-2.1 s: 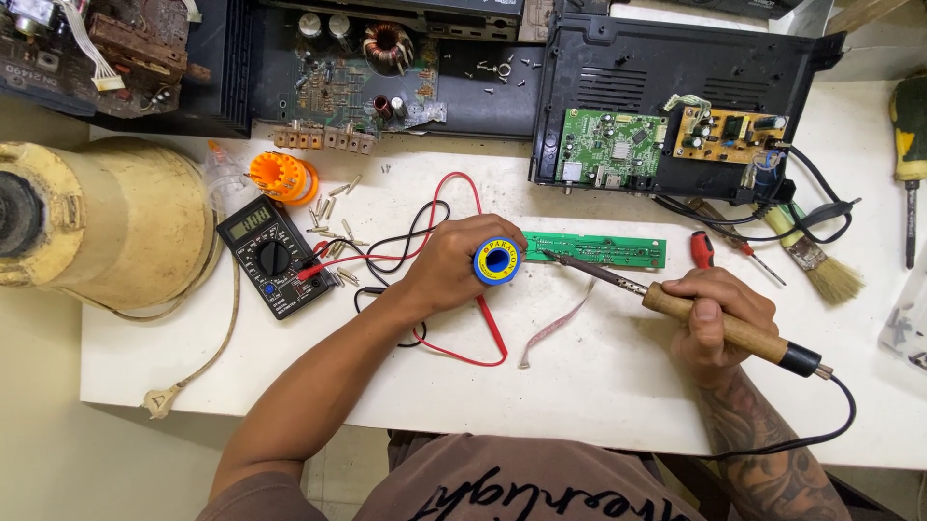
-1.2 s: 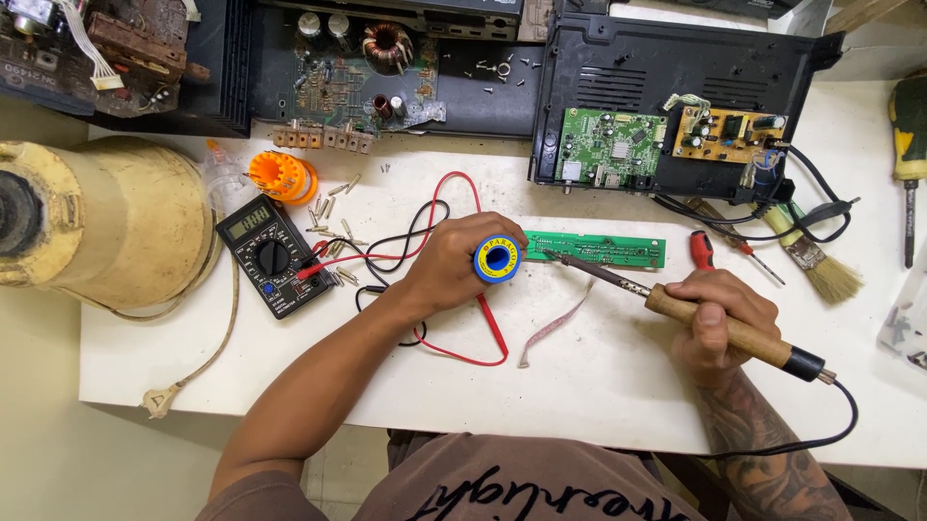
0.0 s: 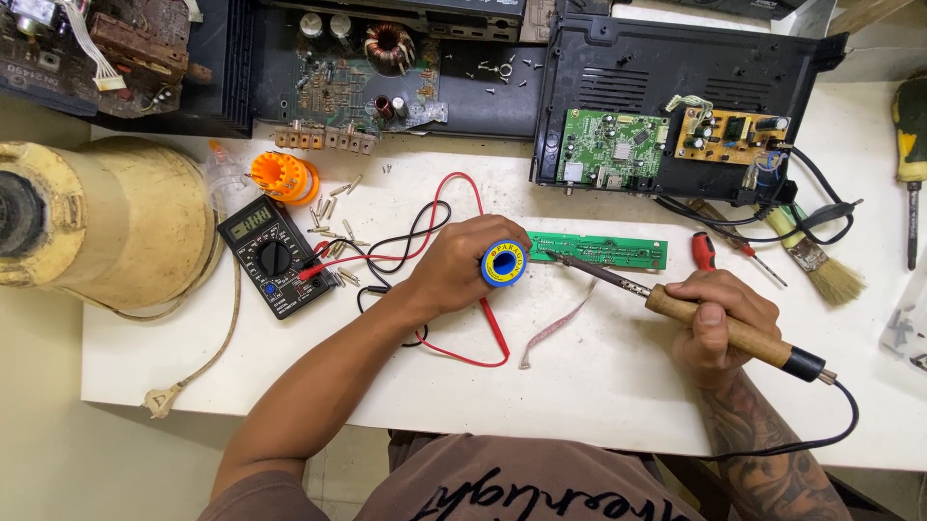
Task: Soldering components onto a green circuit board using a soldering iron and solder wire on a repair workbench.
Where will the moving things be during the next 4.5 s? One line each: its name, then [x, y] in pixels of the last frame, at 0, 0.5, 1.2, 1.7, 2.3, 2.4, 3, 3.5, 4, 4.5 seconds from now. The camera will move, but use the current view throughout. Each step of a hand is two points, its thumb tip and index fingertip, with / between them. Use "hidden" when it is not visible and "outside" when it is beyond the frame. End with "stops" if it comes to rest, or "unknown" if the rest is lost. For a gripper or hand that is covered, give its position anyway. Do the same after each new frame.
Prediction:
right hand: [711, 305]/[680, 287] [708, 304]/[677, 288] [709, 306]/[677, 288] [708, 303]/[678, 288] [712, 303]/[679, 287] [711, 303]/[678, 287] [734, 313]/[695, 290] [718, 308]/[685, 287] stops

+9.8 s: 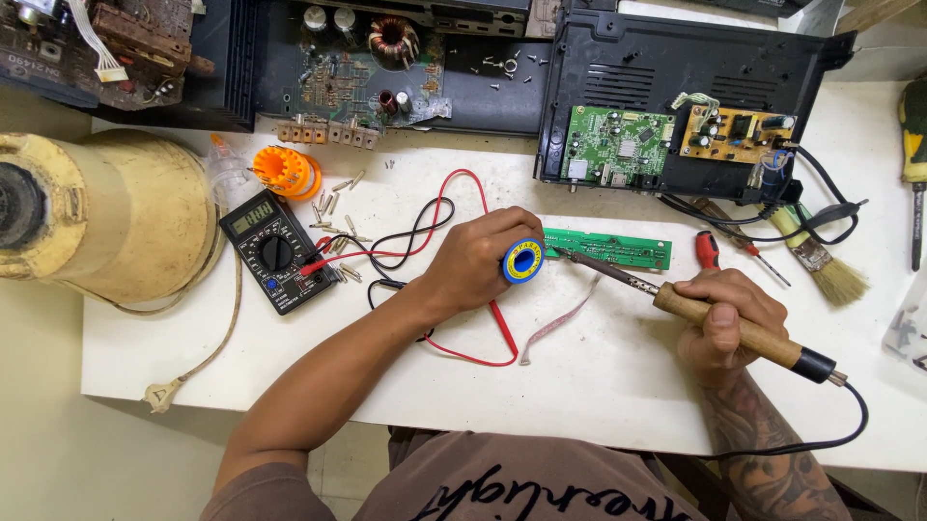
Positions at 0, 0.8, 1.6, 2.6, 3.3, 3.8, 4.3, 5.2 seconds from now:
blue solder wire spool with yellow label: [523, 260] [524, 261] [522, 337] [540, 339] [533, 352] [511, 329] [530, 329] [552, 309]
soldering iron with wooden handle: [685, 305] [686, 305] [717, 302] [635, 357] [654, 336] [653, 329] [656, 329] [648, 327]
left hand: [531, 250]/[539, 249] [531, 249]/[541, 248] [561, 329]/[564, 319] [585, 362]/[580, 347] [566, 379]/[588, 332] [558, 361]/[546, 331] [554, 377]/[555, 328] [546, 320]/[579, 291]
right hand: [723, 304]/[687, 286] [728, 306]/[688, 287] [692, 373]/[700, 339] [618, 384]/[617, 380] [605, 344]/[622, 359] [603, 346]/[626, 353] [607, 346]/[631, 352] [601, 342]/[623, 349]

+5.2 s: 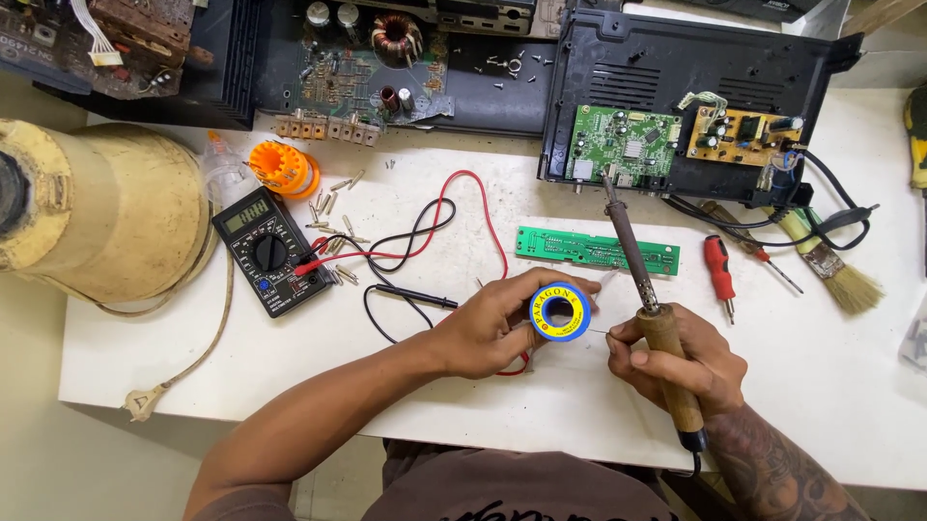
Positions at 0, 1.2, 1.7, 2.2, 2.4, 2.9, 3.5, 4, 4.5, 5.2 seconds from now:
blue solder wire spool with yellow label: [559, 311] [510, 234] [515, 251] [511, 237] [506, 236] [510, 243] [513, 245] [515, 246] stops
soldering iron with wooden handle: [660, 330] [705, 286] [647, 280] [721, 304] [697, 318] [692, 327] [677, 336] stops
long narrow green circuit board with ribbon cable: [598, 250] [598, 250] [577, 261] stops
left hand: [552, 323]/[587, 292] [507, 258]/[520, 201] [515, 270]/[526, 229] [515, 265]/[520, 233] [508, 263]/[513, 222] [507, 267]/[519, 233] [507, 268]/[519, 235] [509, 265]/[518, 236] stops
right hand: [610, 347]/[635, 353] [661, 320]/[650, 314] [610, 310]/[601, 300] [701, 340]/[737, 298] [701, 329]/[712, 301] [693, 320]/[695, 301] [674, 326]/[676, 310] [669, 326]/[670, 312] stops

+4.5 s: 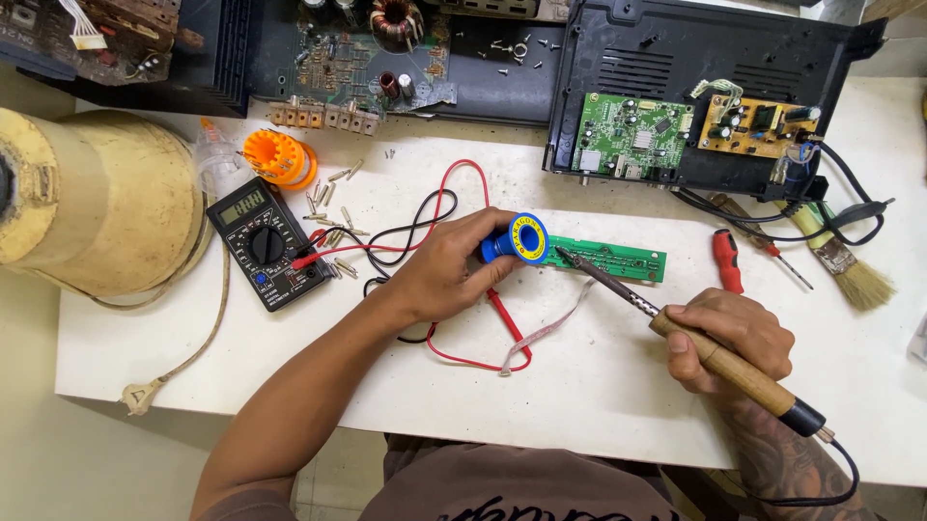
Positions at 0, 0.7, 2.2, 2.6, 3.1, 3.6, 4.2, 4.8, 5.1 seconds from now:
blue solder wire spool with yellow label: [523, 240] [526, 240] [487, 215] [446, 185] [438, 176] [438, 179] [433, 179] stops
soldering iron with wooden handle: [679, 337] [679, 336] [751, 311] [849, 254] outside outside outside outside outside
left hand: [518, 261]/[526, 229] [520, 261]/[530, 229] [493, 240]/[492, 199] [457, 209]/[454, 160] [447, 199]/[438, 167] [445, 203]/[429, 165] [441, 203]/[429, 157] [451, 218]/[427, 137] [452, 223]/[428, 138]
right hand: [677, 325]/[677, 310] [675, 327]/[678, 310] [739, 359]/[777, 314] [816, 292]/[845, 241] outside outside [907, 115]/outside [888, 131]/outside [901, 135]/outside

